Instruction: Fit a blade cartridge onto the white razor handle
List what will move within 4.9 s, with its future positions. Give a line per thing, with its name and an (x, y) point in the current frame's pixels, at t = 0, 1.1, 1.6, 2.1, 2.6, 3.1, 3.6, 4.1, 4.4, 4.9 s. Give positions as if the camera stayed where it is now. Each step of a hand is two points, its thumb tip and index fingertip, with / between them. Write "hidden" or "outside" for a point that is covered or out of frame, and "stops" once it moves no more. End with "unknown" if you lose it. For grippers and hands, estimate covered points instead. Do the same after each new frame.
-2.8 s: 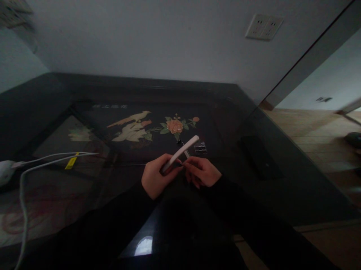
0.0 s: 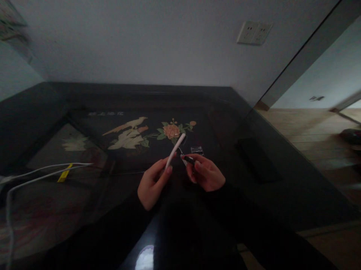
white toothbrush with dark bristles: (173, 154) (188, 168) (183, 161) (183, 162) (183, 162) (187, 167) (183, 162) (189, 168) (184, 162) (188, 166)
razor blade cartridge: (189, 160) (198, 152) (199, 153) (197, 152) (199, 154) (197, 152) (199, 153) (198, 151) (200, 154) (198, 151)
left hand: (172, 167)/(177, 156) (182, 182)/(187, 163) (179, 176)/(183, 159) unknown
right hand: (195, 162)/(184, 158) (201, 155)/(194, 150) (202, 157)/(197, 154) (201, 155)/(194, 151) (202, 157)/(197, 155) (202, 156)/(194, 151) (202, 157)/(197, 154) (202, 156)/(194, 151) (203, 157)/(197, 153) (202, 156)/(196, 150)

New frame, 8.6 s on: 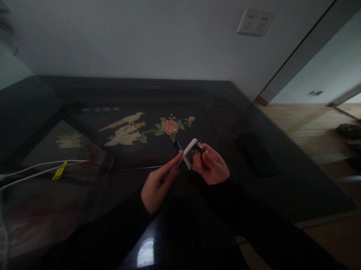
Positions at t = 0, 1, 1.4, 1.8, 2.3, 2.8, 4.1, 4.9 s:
left hand: (178, 173)/(181, 154) (177, 172)/(181, 153) (179, 180)/(184, 157) (181, 183)/(184, 158) (182, 184)/(185, 157) (179, 178)/(183, 156) (181, 180)/(184, 156) (178, 176)/(181, 154)

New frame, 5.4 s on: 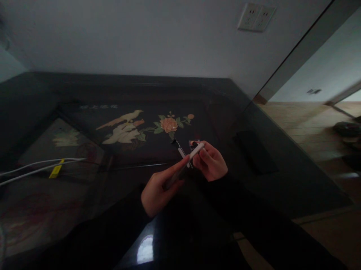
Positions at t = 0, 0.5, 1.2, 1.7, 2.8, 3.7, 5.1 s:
white toothbrush with dark bristles: (186, 162) (179, 156) (186, 161) (179, 156) (179, 157) stops
left hand: (182, 181)/(187, 158) (177, 173)/(180, 151) (181, 179)/(186, 157) (177, 174)/(179, 150) (178, 174)/(181, 152) stops

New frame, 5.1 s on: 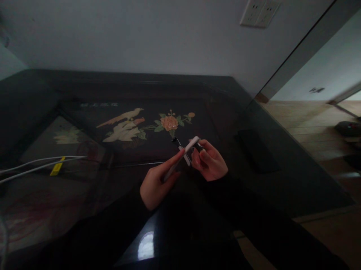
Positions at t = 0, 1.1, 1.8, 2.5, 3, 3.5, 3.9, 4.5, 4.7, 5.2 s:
white toothbrush with dark bristles: (182, 157) (181, 155) (181, 156) (160, 143) (159, 145) (157, 147) (160, 144) (155, 150) stops
razor blade cartridge: (198, 147) (197, 146) (199, 143) (201, 142) (199, 142) (201, 140) (197, 141) (191, 153) (189, 153) (192, 148)
left hand: (178, 173)/(182, 151) (178, 171)/(181, 150) (179, 171)/(182, 150) (158, 152)/(161, 144) (156, 152)/(161, 141) (158, 153)/(161, 141) (170, 154)/(175, 144) (189, 156)/(194, 152) (192, 154)/(194, 152) (191, 152)/(191, 148)
right hand: (201, 150)/(196, 146) (200, 151)/(195, 145) (201, 147)/(195, 142) (205, 146)/(196, 140) (203, 146)/(195, 140) (201, 144)/(197, 138) (192, 152)/(194, 138) (188, 157)/(192, 154) (191, 153)/(193, 154) (194, 149)/(196, 152)

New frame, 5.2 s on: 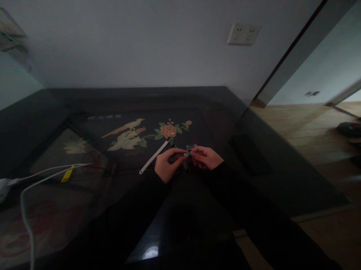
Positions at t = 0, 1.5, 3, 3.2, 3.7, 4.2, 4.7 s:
razor blade cartridge: (187, 153) (192, 147) (191, 150) (191, 150) (192, 150) (195, 151) (195, 151)
clear plastic cartridge case: (191, 147) (192, 150) (191, 152) (191, 153) (193, 153) (196, 152) (197, 152)
left hand: (186, 157)/(187, 153) (191, 164)/(193, 155) (190, 165)/(192, 158) (190, 165)/(192, 159) (186, 158)/(191, 154) (188, 152)/(190, 151) (189, 153)/(189, 151)
right hand: (188, 154)/(191, 157) (195, 144)/(195, 145) (193, 147)/(193, 148) (193, 147)/(192, 148) (192, 150)/(191, 146) (190, 160)/(189, 147) (190, 160)/(190, 148)

